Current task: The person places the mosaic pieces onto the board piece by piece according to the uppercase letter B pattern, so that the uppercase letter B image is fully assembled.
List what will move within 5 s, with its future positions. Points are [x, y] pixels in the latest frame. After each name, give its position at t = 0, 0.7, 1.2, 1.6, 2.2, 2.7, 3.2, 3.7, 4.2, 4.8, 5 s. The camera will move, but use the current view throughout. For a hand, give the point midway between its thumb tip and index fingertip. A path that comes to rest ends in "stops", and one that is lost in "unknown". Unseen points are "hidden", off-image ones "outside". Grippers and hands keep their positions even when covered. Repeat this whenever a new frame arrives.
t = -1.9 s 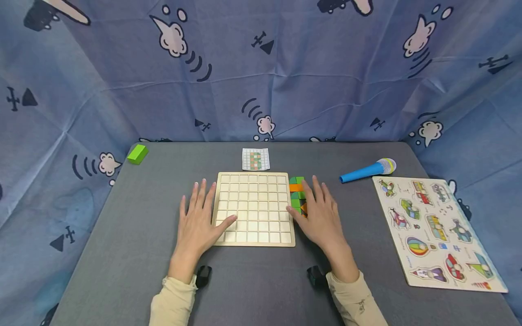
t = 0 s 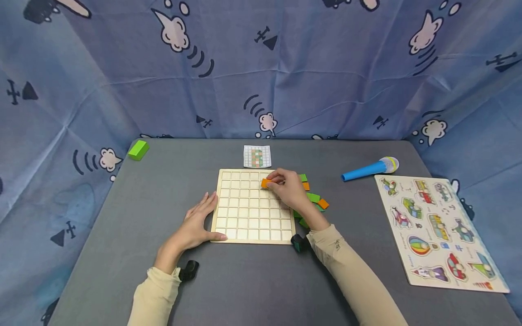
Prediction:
orange square tile: [266, 184] [245, 182] stops
green square tile: [303, 177] [303, 177] [303, 177] [303, 177] [303, 178] [303, 179] [299, 176] [268, 180] [253, 183] stops
right hand: [276, 182] [255, 179] [255, 181] [259, 183] [289, 176] [308, 176] [303, 177] [278, 179] [262, 181] stops

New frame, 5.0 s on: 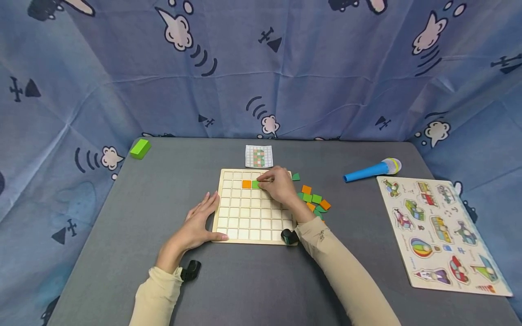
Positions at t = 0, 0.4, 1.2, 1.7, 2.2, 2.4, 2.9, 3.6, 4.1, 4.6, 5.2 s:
teal quarter-circle tile: [296, 177] [296, 177] [296, 177] [299, 182] [297, 177] [289, 177] [269, 184] [265, 185] stops
right hand: [267, 182] [277, 185] [304, 179] [304, 183] [301, 178] [294, 178] [278, 183] [274, 184] [278, 187] [302, 190] [313, 196]

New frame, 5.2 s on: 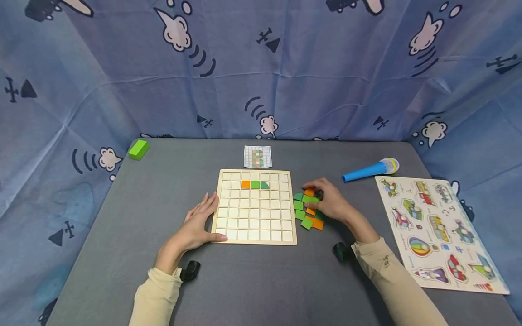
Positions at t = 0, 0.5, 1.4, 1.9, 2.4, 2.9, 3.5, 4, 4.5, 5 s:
green square tile: [307, 199] [308, 199] [270, 192] [247, 192] stops
orange square tile: [311, 211] [311, 211] [311, 211] [311, 211] [311, 211] [311, 211] [311, 209] [311, 207] [301, 197] [278, 194]
right hand: [312, 196] [315, 198] [279, 191] [258, 191] [255, 191] [262, 196] [299, 199] [314, 205] [305, 198] [289, 192]

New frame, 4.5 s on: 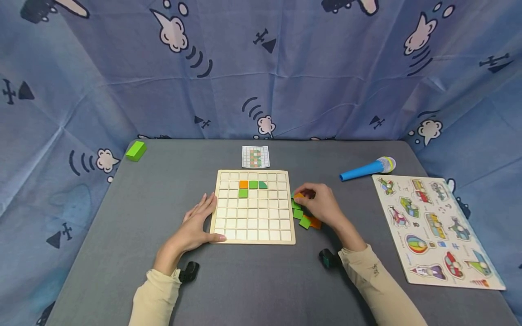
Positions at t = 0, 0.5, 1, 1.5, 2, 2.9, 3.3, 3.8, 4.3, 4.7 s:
orange square tile: [299, 197] [276, 193] [263, 192] stops
teal quarter-circle tile: [324, 212] [324, 212] [324, 212] [324, 212] [324, 212] [324, 212] [323, 210] [314, 198] [290, 196] [267, 202]
orange square tile: [310, 191] [310, 191] [310, 191] [310, 191] [320, 196] [340, 204] stops
right hand: [303, 197] [287, 192] [273, 190] [274, 192] [291, 193] [331, 207] [329, 209] [318, 200] [295, 198] [277, 200]

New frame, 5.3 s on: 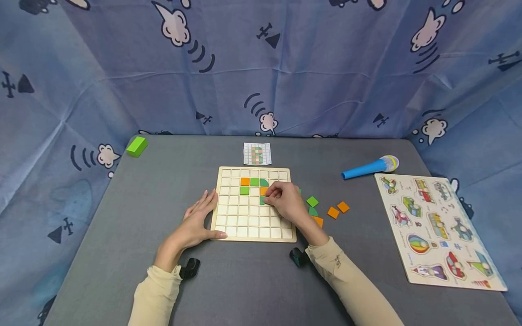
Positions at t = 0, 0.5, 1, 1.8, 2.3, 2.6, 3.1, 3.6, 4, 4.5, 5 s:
green square tile: [312, 201] [312, 201] [312, 201] [312, 203] [294, 196] [273, 198] [255, 198] stops
right hand: [273, 198] [286, 198] [310, 204] [316, 202] [300, 196] [282, 197] [265, 197] [266, 198] [278, 197] [297, 197] [313, 202]

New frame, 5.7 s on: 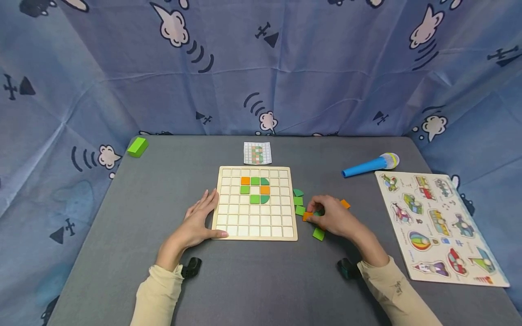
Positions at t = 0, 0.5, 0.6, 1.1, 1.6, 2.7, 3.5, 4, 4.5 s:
orange square tile: [308, 216] [273, 203] [265, 202] [245, 198] stops
green square tile: [300, 210] [300, 210] [300, 210] [300, 210] [300, 210] [302, 204] [282, 193] [251, 205] [243, 207]
right hand: [315, 215] [282, 201] [275, 200] [254, 196] [254, 197] [306, 201] [288, 195] [262, 204] [254, 205]

